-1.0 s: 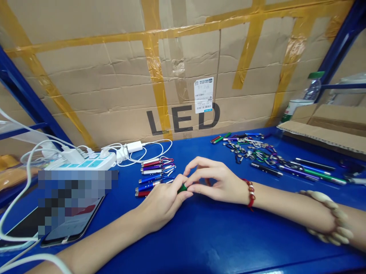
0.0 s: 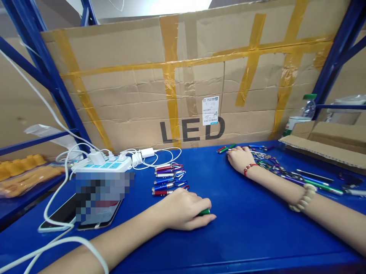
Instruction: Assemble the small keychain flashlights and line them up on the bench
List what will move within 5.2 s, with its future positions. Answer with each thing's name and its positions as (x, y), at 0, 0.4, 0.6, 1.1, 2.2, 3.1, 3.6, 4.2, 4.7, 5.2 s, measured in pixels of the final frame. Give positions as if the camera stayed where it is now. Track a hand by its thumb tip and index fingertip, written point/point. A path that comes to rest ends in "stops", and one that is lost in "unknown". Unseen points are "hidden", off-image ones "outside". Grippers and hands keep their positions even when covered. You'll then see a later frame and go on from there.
green flashlight body: (204, 212) (205, 211) (207, 211) (204, 209) (206, 220) (193, 178) (194, 184) stops
left hand: (214, 217)/(205, 214) (213, 215)/(204, 213) (214, 213)/(203, 213) (216, 214)/(203, 212) (222, 230)/(204, 218) (196, 180)/(198, 182) (198, 185)/(202, 186) (194, 182)/(197, 177) (193, 182)/(194, 179) (195, 186)/(200, 184)
right hand: (229, 155)/(229, 159) (229, 155)/(226, 158) (223, 157)/(220, 158) (211, 165)/(209, 165) (209, 164)/(213, 166) (201, 173)/(198, 172) (202, 187)/(201, 186) (200, 192)/(197, 175) (199, 192)/(193, 176) (199, 190)/(196, 184)

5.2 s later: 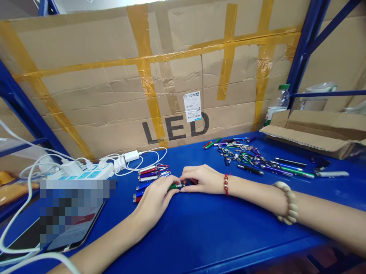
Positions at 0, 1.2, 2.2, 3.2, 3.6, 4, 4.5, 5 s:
green flashlight body: (174, 186) (172, 174) (167, 174) (170, 176) (171, 177) (171, 177) (171, 176) (170, 174)
left hand: (177, 187)/(182, 185) (171, 177)/(176, 167) (168, 176)/(170, 165) (172, 178)/(177, 168) stops
right hand: (182, 191)/(180, 185) (179, 199)/(170, 188) (174, 209)/(160, 211) (176, 204)/(171, 203) (176, 202)/(175, 201) (177, 204)/(176, 202) (178, 200)/(177, 200) (181, 171)/(178, 173)

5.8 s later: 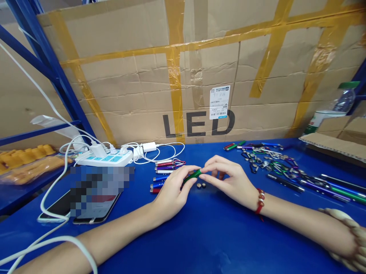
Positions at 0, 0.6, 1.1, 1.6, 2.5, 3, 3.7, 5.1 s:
silver button battery: (199, 185) (199, 185) (199, 185) (199, 185) (199, 185) (198, 187) (199, 169) hidden
left hand: (196, 178)/(203, 171) (190, 175)/(196, 171) (190, 176)/(196, 172) (191, 177)/(197, 172) (193, 175)/(195, 166) (194, 177)/(196, 168) (192, 174)/(200, 168) (190, 174)/(192, 165)
right hand: (202, 177)/(201, 175) (202, 183)/(204, 175) (202, 181)/(196, 174) (203, 178)/(198, 174) (199, 187)/(196, 182) (198, 190)/(197, 188) (202, 167)/(199, 170) (199, 183)/(202, 182)

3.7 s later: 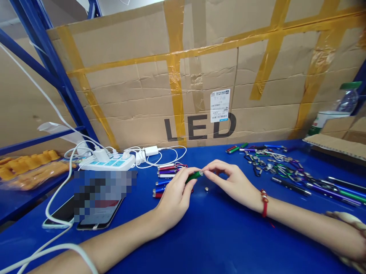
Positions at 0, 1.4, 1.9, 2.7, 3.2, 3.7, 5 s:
green flashlight body: (194, 176) (190, 175) (190, 177) (197, 183) (193, 178) (194, 180) (192, 178)
silver button battery: (206, 189) hidden (203, 184) (202, 178) hidden hidden hidden
left hand: (195, 179)/(202, 172) (193, 178)/(194, 169) (192, 180)/(194, 175) (200, 186)/(205, 180) (198, 180)/(202, 174) (201, 181)/(204, 176) (197, 181)/(200, 175)
right hand: (204, 171)/(201, 174) (202, 188)/(205, 186) (203, 186)/(205, 186) (207, 178)/(202, 177) (208, 178)/(199, 170) (246, 155)/(247, 151) (254, 157)/(245, 156)

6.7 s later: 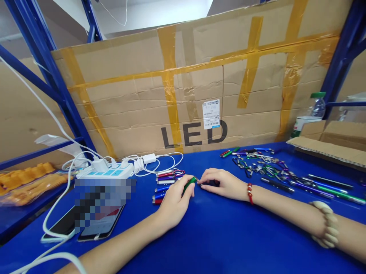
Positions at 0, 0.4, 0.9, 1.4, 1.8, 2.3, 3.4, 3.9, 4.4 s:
small metal end cap: hidden hidden hidden hidden hidden (201, 184) (199, 192) (197, 198) hidden
right hand: (202, 187)/(198, 186) (203, 189)/(202, 187) (204, 189)/(205, 188) (202, 190)/(203, 187) (202, 193)/(203, 188) (202, 188)/(199, 186) (200, 193)/(201, 192) (202, 202)/(193, 196) (200, 203)/(193, 196)

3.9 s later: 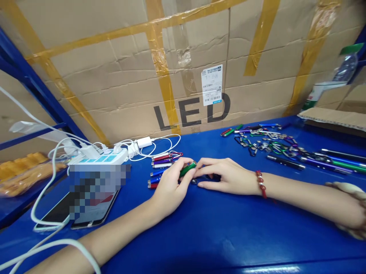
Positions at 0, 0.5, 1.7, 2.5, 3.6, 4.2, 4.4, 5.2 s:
green flashlight body: (188, 168) (189, 172) (189, 171) (188, 169) (195, 170) (197, 171) (197, 172) (195, 178)
small metal end cap: (194, 181) hidden hidden hidden (200, 165) (202, 168) (202, 170) hidden
left hand: (193, 168)/(196, 165) (195, 171)/(198, 170) (195, 171)/(198, 171) (194, 169)/(198, 166) (195, 172)/(203, 170) (196, 175)/(206, 165) (194, 176)/(206, 167) (195, 177)/(200, 181)
right hand: (200, 185)/(191, 179) (198, 186)/(191, 179) (200, 178)/(193, 177) (198, 167)/(199, 165) (200, 166)/(199, 165) (202, 170)/(203, 169) (200, 172)/(204, 172) (207, 175)/(209, 181)

